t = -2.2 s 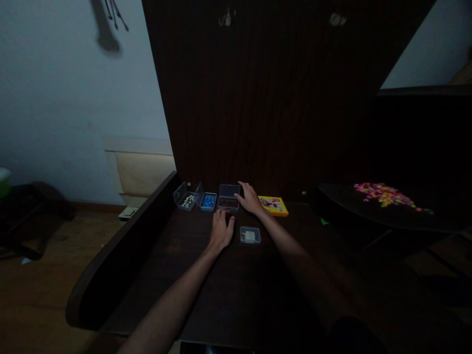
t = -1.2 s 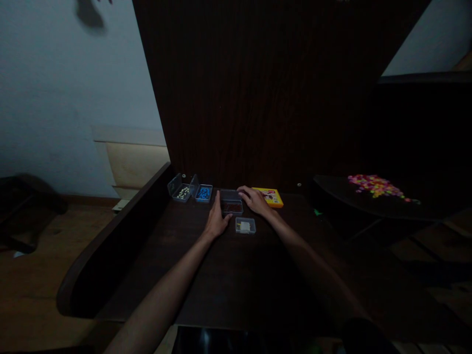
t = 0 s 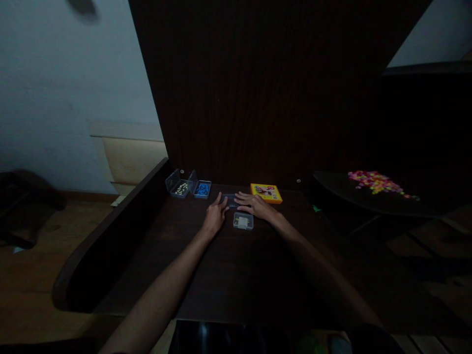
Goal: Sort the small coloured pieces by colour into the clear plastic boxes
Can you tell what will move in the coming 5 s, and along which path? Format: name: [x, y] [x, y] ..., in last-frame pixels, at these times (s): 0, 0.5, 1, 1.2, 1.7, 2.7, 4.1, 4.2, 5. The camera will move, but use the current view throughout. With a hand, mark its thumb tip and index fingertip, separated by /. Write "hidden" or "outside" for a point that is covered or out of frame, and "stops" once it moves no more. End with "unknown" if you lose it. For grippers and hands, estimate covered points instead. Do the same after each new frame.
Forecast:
clear plastic box with dark red pieces: [231, 202] [231, 201] [231, 201] [231, 201] [233, 200] [265, 188] stops
clear plastic box with blue pieces: [202, 189] [202, 189] [202, 189] [202, 189] [202, 189] [203, 188] [217, 190] [217, 189] [230, 199]
left hand: [227, 208]/[229, 199] [225, 208]/[230, 199] [226, 208]/[230, 198] [224, 208]/[230, 199] [230, 207]/[231, 198] [207, 194]/[188, 178] [213, 199]/[208, 183] [217, 199]/[208, 181] [221, 193]/[225, 188]
right hand: [239, 210]/[232, 201] [239, 210]/[233, 201] [240, 209]/[232, 201] [240, 209]/[232, 202] [236, 210]/[232, 195] [268, 194]/[265, 186] [270, 209]/[264, 198] [266, 210]/[259, 201] [258, 208]/[250, 201]

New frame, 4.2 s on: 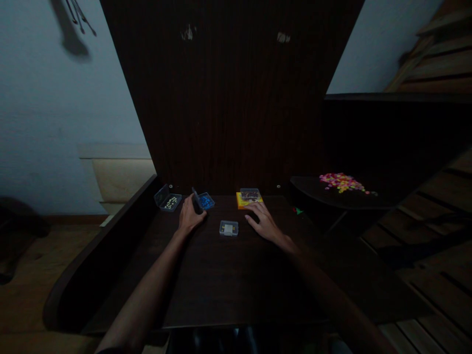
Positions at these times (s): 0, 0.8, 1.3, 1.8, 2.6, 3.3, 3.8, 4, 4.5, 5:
clear plastic box with blue pieces: [205, 201] [218, 209] [221, 210] [221, 210] [222, 211] [222, 211] [223, 210] [223, 207] [247, 191] [250, 191]
left hand: [205, 210]/[195, 194] [208, 204]/[212, 198] [217, 217]/[208, 192] [219, 217]/[214, 194] [218, 216]/[223, 209] [216, 217]/[223, 210] [220, 217]/[218, 201] [214, 216]/[212, 199] [183, 208]/[177, 199] [179, 208]/[173, 203]
right hand: [247, 216]/[241, 208] [241, 215]/[234, 209] [230, 218]/[228, 187] [229, 216]/[223, 196] [228, 217]/[220, 209] [228, 217]/[220, 209] [224, 218]/[221, 202] [225, 214]/[222, 200] [248, 198]/[245, 187] [253, 197]/[250, 188]

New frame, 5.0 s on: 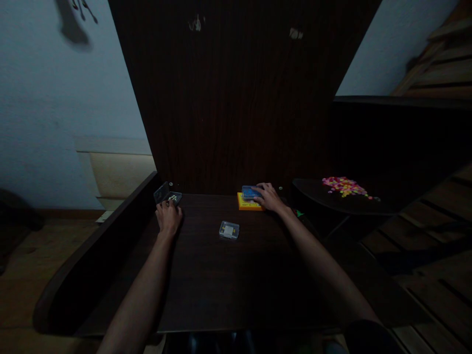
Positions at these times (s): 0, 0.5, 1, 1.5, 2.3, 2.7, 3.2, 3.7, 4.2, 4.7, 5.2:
clear plastic box with white pieces: [172, 199] [177, 199] [190, 200] [209, 207] [216, 209] [220, 210] stops
left hand: [179, 207]/[173, 201] [179, 207]/[178, 207] [191, 208]/[191, 210] [204, 215]/[204, 215] [213, 216]/[205, 193] [214, 215]/[211, 194] [216, 217]/[219, 205] [217, 216]/[220, 207] [216, 217]/[221, 208] stops
right hand: [255, 197]/[251, 189] [255, 196]/[251, 187] [253, 199]/[251, 187] [249, 200]/[249, 184] [224, 214]/[220, 190] [227, 216]/[221, 199] [226, 217]/[221, 205] [226, 217]/[220, 204] [226, 217]/[220, 207] stops

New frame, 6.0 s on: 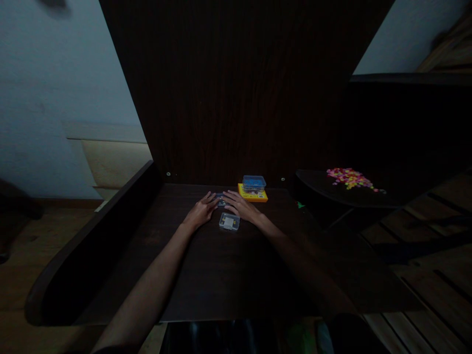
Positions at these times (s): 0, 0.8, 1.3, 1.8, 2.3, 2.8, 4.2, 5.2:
clear plastic box with white pieces: [221, 202] [244, 177] [253, 178] stops
small clear box with white label: [229, 222] [229, 222] [230, 223] [231, 221] [232, 219] [234, 219] [255, 172] [255, 173]
left hand: [216, 208]/[221, 200] [217, 208]/[219, 201] [230, 235]/[234, 213] [231, 229]/[234, 213] [230, 226]/[234, 211] [231, 226]/[231, 203] [231, 222]/[230, 210] [224, 228]/[223, 215]
right hand: [225, 208]/[219, 198] [248, 183]/[243, 173] [258, 183]/[252, 174] [258, 182]/[252, 174] [243, 212]/[239, 199] [238, 226]/[231, 215] [258, 176]/[254, 169] [258, 188]/[254, 170]

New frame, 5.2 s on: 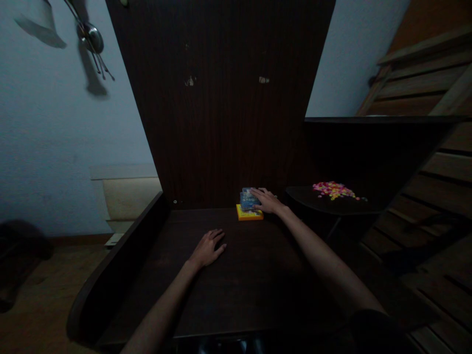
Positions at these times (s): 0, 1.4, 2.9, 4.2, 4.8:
left hand: [226, 246]/[225, 234] [224, 255]/[226, 237] unknown
right hand: [254, 207]/[248, 191] [237, 255]/[232, 237] stops

